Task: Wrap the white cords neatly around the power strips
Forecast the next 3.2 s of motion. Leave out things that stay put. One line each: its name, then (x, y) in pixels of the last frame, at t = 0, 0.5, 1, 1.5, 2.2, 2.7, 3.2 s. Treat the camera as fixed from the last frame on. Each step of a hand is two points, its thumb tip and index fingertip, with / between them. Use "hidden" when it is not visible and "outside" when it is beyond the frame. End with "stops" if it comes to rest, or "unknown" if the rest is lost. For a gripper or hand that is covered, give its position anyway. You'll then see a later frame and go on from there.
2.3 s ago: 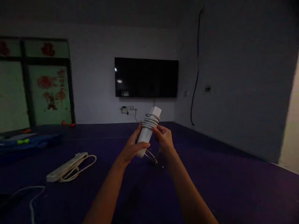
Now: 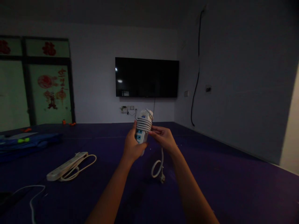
left hand: (149, 143)/(136, 121) (149, 138)/(146, 128) (144, 142)/(148, 131) (144, 133)/(148, 132) (152, 142)/(132, 123) (148, 137)/(131, 119) (151, 143)/(135, 120)
right hand: (148, 132)/(146, 128) (152, 131)/(147, 136) (151, 132)/(146, 133) (147, 134)/(144, 131) (143, 132)/(146, 126) (142, 135)/(147, 128) (148, 131)/(153, 124)

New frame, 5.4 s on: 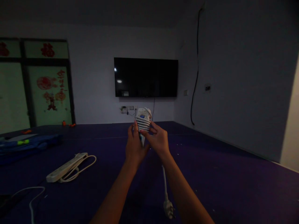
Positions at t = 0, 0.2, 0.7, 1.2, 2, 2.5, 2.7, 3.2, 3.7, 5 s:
left hand: (150, 142)/(134, 121) (146, 139)/(132, 122) (145, 137)/(129, 121) unknown
right hand: (141, 132)/(146, 120) (140, 133)/(145, 121) (143, 135)/(142, 132) (148, 132)/(150, 127) (150, 133)/(146, 127) (142, 132)/(146, 120) (141, 132)/(146, 120) (150, 130)/(150, 119) (151, 130)/(149, 119) (140, 134)/(146, 122)

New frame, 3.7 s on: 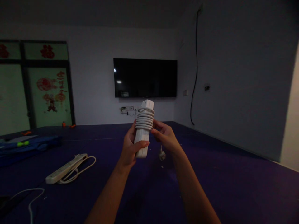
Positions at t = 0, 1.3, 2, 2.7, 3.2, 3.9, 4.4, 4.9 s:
white power strip with blue sockets and cord: (144, 128) (141, 131) (143, 131) (137, 129) (140, 129) (140, 128) (143, 133) (153, 134)
left hand: (149, 141)/(140, 119) (152, 145)/(132, 125) (151, 144)/(134, 124) (133, 140)/(138, 127) (132, 142)/(144, 128) (149, 142)/(130, 120) (148, 148)/(136, 126) (132, 145)/(123, 125)
right hand: (150, 131)/(148, 120) (139, 135)/(146, 123) (147, 131)/(151, 119) (145, 129)/(151, 115) (145, 135)/(146, 121) (145, 132)/(140, 137) (138, 136)/(137, 137) (149, 134)/(149, 135)

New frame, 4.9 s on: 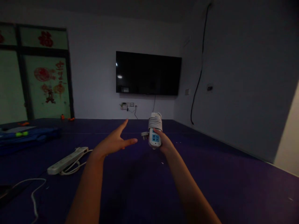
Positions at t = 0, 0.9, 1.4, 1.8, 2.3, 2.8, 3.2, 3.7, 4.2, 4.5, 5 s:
white power strip with blue sockets and cord: (155, 131) (194, 158) (196, 159) (196, 159) (197, 159) (194, 156) (194, 156) (194, 156) (195, 156) (199, 159) (199, 159)
left hand: (136, 140)/(127, 120) (132, 133)/(123, 118) (137, 136)/(128, 121) (136, 136)/(128, 122) (133, 135)/(126, 121) (134, 136)/(128, 122) (133, 135)/(126, 122) (133, 136)/(127, 123) (133, 136)/(127, 123) (119, 124)/(115, 121) unknown
right hand: (151, 131)/(151, 132) (191, 156)/(189, 159) (196, 156)/(202, 162) (198, 157)/(201, 160) (196, 159)/(199, 156) (197, 163)/(196, 156) (197, 161)/(196, 155) (197, 160)/(198, 154) (197, 160)/(198, 154) (196, 145)/(199, 140) (151, 180)/(150, 184)

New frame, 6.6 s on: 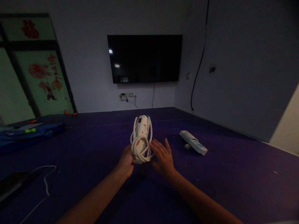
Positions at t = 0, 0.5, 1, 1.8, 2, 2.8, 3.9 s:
plain white power strip with cord: (142, 138) (140, 142) (129, 147) (125, 151) (125, 153) (124, 154) (121, 152)
left hand: (140, 141)/(142, 142) (138, 144)/(139, 148) (130, 151)/(126, 143) (123, 155)/(122, 146) (123, 156)/(122, 147) (122, 123)/(120, 119) (133, 129)/(135, 128)

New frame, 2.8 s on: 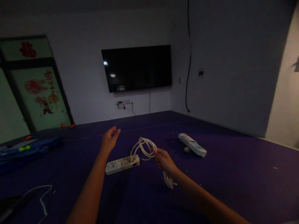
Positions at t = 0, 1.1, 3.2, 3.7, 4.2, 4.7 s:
left hand: (119, 131)/(117, 128) (131, 137)/(133, 136) (133, 140)/(133, 139) (134, 140)/(135, 140) (135, 143)/(135, 142) (133, 142)/(133, 140)
right hand: (152, 148)/(154, 154) (135, 133)/(143, 141) unknown

